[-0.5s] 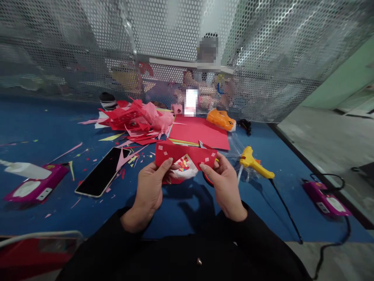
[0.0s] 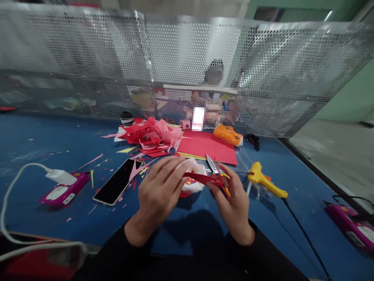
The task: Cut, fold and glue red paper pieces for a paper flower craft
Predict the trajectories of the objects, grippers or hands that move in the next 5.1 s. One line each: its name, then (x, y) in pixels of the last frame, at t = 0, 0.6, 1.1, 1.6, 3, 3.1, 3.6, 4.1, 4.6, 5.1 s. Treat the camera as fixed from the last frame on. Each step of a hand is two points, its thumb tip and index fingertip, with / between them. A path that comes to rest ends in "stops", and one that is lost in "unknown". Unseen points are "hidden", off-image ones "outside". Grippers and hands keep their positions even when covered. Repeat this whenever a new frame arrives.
red paper strip with tape squares: (202, 178) (181, 127) (128, 117) hidden hidden hidden hidden hidden hidden hidden
pile of red and pink paper scraps: (151, 133) (151, 133) (151, 133) hidden (162, 128) (162, 128) (161, 126) (161, 126) (154, 126) (153, 128)
left hand: (182, 175)/(188, 165) (165, 134)/(168, 132) (144, 122)/(141, 120) unknown
right hand: (212, 182)/(219, 165) (215, 185)/(224, 166) (204, 200)/(203, 184) (201, 204)/(200, 188) (198, 207)/(193, 194) (198, 206)/(194, 193) (201, 202)/(197, 192) (199, 204)/(195, 194) (197, 205)/(193, 195) (196, 208)/(191, 199)

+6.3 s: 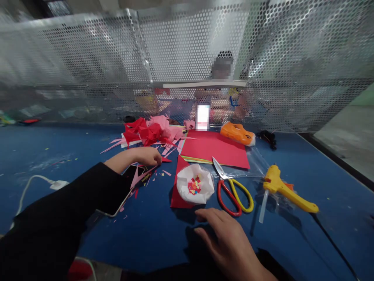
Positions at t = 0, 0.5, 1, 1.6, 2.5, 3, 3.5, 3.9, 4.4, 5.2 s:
triangular red paper sheet: (176, 190) (176, 190) (176, 190) (176, 190) (169, 171) (124, 227) (182, 279) (200, 247) (215, 238) (212, 229)
tissue-lined bowl of paper bits: (195, 184) (195, 184) (195, 184) (195, 185) (196, 182) (194, 169) stops
pointed red paper scrap: (164, 160) (162, 148) (160, 151) stops
left hand: (154, 164)/(159, 166) (165, 148)/(164, 142) (139, 129)/(132, 132) (172, 157)/(167, 158) (166, 148)/(163, 146) (140, 161)/(135, 158) (182, 199)/(178, 198) (169, 207)/(164, 213) (200, 268)/(204, 257) (192, 250)/(192, 256)
right hand: (200, 227)/(194, 215) (201, 226)/(195, 215) (199, 229)/(194, 217) (213, 201)/(205, 189) (205, 200)/(204, 202) (199, 183)/(196, 179) (217, 272)/(197, 260) (224, 263)/(209, 246) (236, 267)/(221, 246) (237, 265)/(236, 267)

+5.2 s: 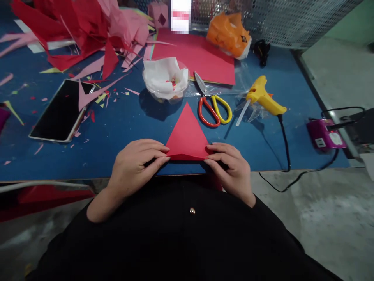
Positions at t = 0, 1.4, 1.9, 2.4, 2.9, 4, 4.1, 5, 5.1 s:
left hand: (167, 155)/(168, 160) (163, 150)/(160, 155) (180, 168)/(191, 158) (182, 171)/(191, 159) (182, 173)/(190, 160) (182, 176)/(180, 162) stops
right hand: (207, 158)/(206, 160) (207, 155)/(212, 159) (208, 155)/(213, 160) (199, 173)/(192, 159) (206, 174)/(204, 157) (203, 173)/(207, 158) (203, 172)/(207, 157) (197, 182)/(206, 155) (180, 192)/(186, 160)

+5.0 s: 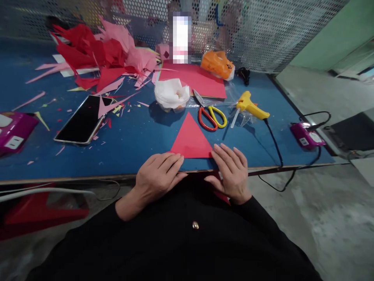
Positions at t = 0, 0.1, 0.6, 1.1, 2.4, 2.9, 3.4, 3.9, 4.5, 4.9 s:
triangular red paper sheet: (191, 140) (190, 139) (191, 140) (189, 140) (177, 115) (172, 127) (168, 131) (162, 126) (160, 120) (143, 112)
red and yellow handled scissors: (207, 109) (207, 109) (207, 109) (207, 109) (207, 109) (207, 109) (207, 109) (202, 110) (210, 101) (205, 107)
left hand: (186, 172)/(184, 158) (186, 171)/(185, 159) (174, 172)/(175, 158) (176, 154)/(176, 150) (170, 73)/(163, 95) (183, 112)/(175, 110) (180, 115)/(178, 114) (173, 107)/(170, 106) (171, 100)/(165, 99) (148, 93)/(143, 86)
right hand: (203, 176)/(209, 151) (188, 185)/(192, 156) (213, 177)/(215, 153) (206, 156)/(199, 155) (197, 102)/(201, 109) (194, 112)/(196, 119) (192, 112)/(192, 120) (207, 120)/(207, 111) (202, 101)/(205, 95) (209, 116)/(195, 108)

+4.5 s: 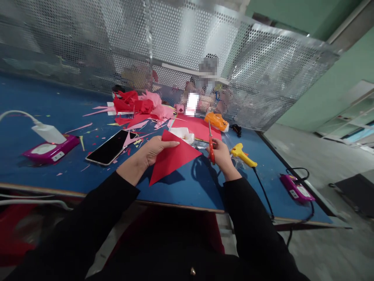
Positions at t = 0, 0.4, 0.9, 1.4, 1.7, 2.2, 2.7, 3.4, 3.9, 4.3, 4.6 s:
triangular red paper sheet: (172, 156) (162, 149) (160, 147) (161, 152) (162, 154) (162, 154) (162, 154) (161, 154) (161, 155) stops
red and yellow handled scissors: (211, 147) (205, 154) (211, 172) (208, 170) (207, 170) (207, 171) (206, 173) (205, 172) (203, 173) (200, 171) (197, 170)
left hand: (183, 144)/(179, 142) (169, 138)/(166, 133) (166, 136)/(164, 131) (171, 143)/(168, 138) (172, 144)/(169, 141) (172, 144)/(169, 140) (172, 145)/(169, 141) (172, 144)/(168, 141) (172, 145)/(169, 142) (172, 148)/(169, 144) (172, 152)/(170, 145)
right hand: (204, 146)/(207, 141) (208, 160)/(199, 151) (227, 180)/(205, 171) (220, 180)/(201, 170) (216, 181)/(200, 171) (215, 179)/(198, 170) (210, 181)/(197, 174) (207, 179)/(198, 176) (211, 182)/(197, 176) (208, 181)/(194, 174) (201, 179)/(192, 175)

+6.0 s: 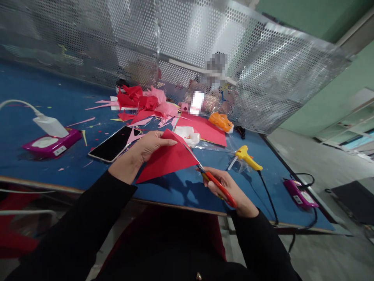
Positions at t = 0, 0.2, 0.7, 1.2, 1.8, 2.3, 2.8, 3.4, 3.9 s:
triangular red paper sheet: (168, 158) (168, 157) (171, 162) (171, 163) (171, 163) (172, 165) stops
left hand: (180, 145)/(177, 140) (180, 144)/(177, 139) (184, 149)/(182, 147) (183, 150)/(182, 147) (182, 144)/(178, 143) (183, 148)/(180, 146) (183, 151)/(181, 147) (181, 145)/(175, 147) (181, 144)/(175, 147)
right hand: (205, 185)/(195, 173) (205, 184)/(196, 173) (199, 180)/(199, 180) (196, 179)/(193, 178) (198, 179)/(193, 172) (196, 180)/(193, 174) (192, 179)/(195, 180) (193, 179)/(192, 176) (195, 180)/(192, 176)

